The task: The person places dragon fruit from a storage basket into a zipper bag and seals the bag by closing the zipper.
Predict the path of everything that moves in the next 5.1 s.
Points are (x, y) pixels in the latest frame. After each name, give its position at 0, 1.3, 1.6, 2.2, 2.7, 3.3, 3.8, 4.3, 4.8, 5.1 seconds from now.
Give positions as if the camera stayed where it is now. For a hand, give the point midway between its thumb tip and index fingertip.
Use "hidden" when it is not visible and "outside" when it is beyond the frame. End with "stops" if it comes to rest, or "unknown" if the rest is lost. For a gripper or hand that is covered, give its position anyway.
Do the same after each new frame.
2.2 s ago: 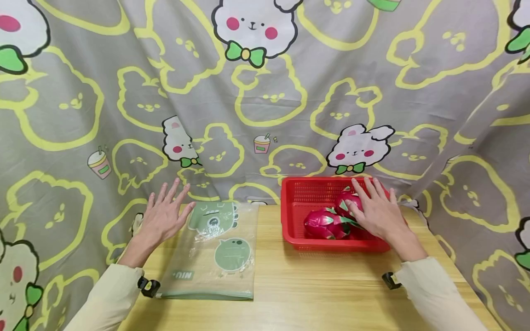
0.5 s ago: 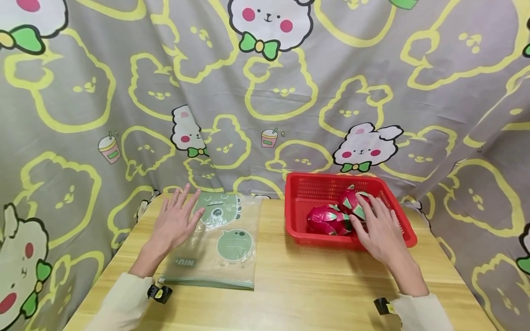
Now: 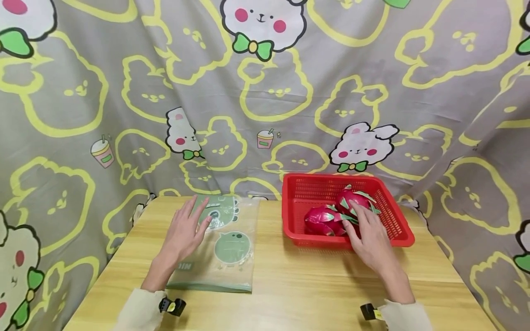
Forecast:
translucent zipper bag with green print: (215, 243) (215, 243) (215, 243) (216, 240) (214, 239) (218, 238) (212, 235) (197, 229) (180, 218) (173, 214)
left hand: (208, 209) (228, 248) (230, 260) (220, 276) (212, 267) (213, 250) (206, 228) (182, 213) (151, 209) (131, 207)
right hand: (350, 214) (336, 236) (336, 234) (336, 236) (333, 239) stops

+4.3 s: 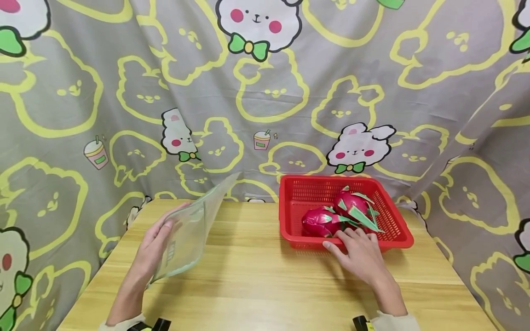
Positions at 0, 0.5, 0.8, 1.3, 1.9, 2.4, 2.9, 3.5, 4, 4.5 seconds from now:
translucent zipper bag with green print: (190, 230) (172, 218) (165, 213) (149, 217) (129, 221) (171, 222) (187, 225) (210, 228) (222, 233) (231, 235)
left hand: (176, 214) (144, 210) (122, 207) unknown

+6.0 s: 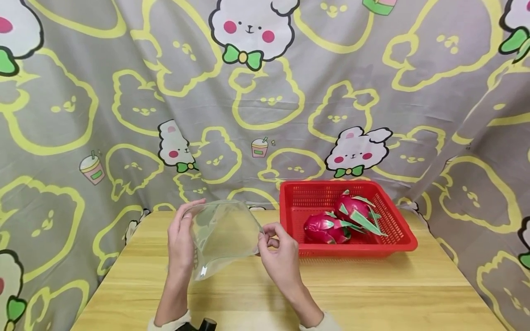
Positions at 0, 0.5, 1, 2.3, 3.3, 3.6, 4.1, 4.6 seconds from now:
translucent zipper bag with green print: (222, 235) (221, 236) (213, 233) (206, 234) (203, 234) (202, 234) (197, 235) (196, 237)
left hand: (193, 207) (191, 208) (180, 209) (176, 208) (179, 208) (177, 208) (172, 210) (178, 208)
right hand: (260, 236) (258, 233) (264, 225) (369, 215) (370, 208) (371, 207) (367, 214) (366, 211)

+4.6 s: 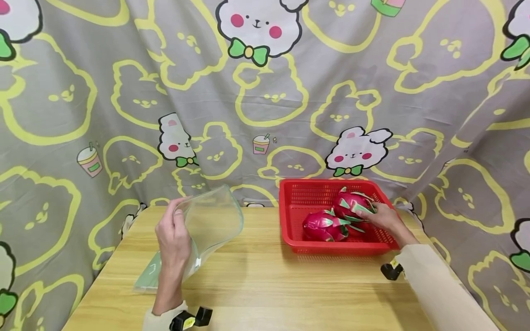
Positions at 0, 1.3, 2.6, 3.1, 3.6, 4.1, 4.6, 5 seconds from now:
pink dragon fruit with green leaves: (354, 206) hidden (363, 196) (371, 190) (374, 183) (375, 184) (370, 185) (359, 188)

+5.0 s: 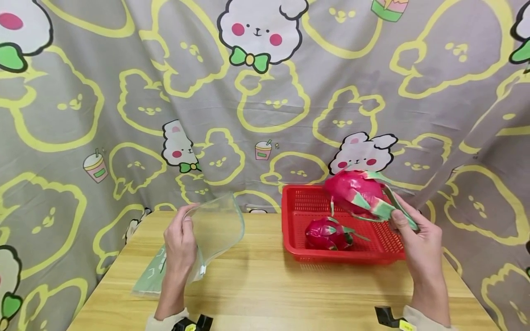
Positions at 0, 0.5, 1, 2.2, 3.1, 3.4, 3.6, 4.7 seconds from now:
translucent zipper bag with green print: (202, 239) (203, 239) (208, 239) (213, 243) (215, 245) (217, 245) (217, 245) (216, 250)
pink dragon fruit with green leaves: (359, 195) (342, 195) (331, 196) (297, 206) (281, 215) (277, 218) (274, 221) (264, 230)
left hand: (190, 211) (191, 210) (198, 211) (207, 214) (215, 215) (218, 215) (220, 216) (226, 217)
right hand: (398, 206) (381, 205) (370, 205) (333, 209) (313, 216) (308, 219) (305, 220) (288, 228)

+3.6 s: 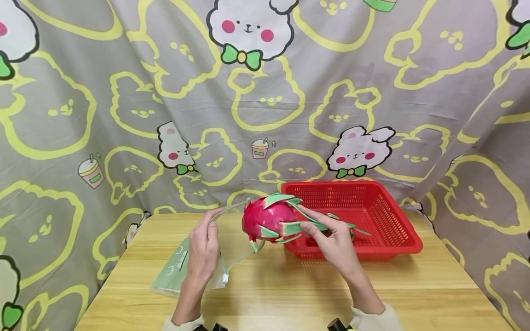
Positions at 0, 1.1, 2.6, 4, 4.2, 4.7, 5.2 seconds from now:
translucent zipper bag with green print: (215, 246) (214, 251) (212, 254) (212, 260) (211, 260) (208, 264) (207, 264)
pink dragon fruit with green leaves: (272, 220) (261, 230) (248, 244) (243, 261) (242, 264) (239, 269) (239, 268)
left hand: (217, 217) (223, 218) (226, 218) (233, 226) (233, 228) stops
right hand: (302, 219) (286, 227) (267, 236) (258, 248) stops

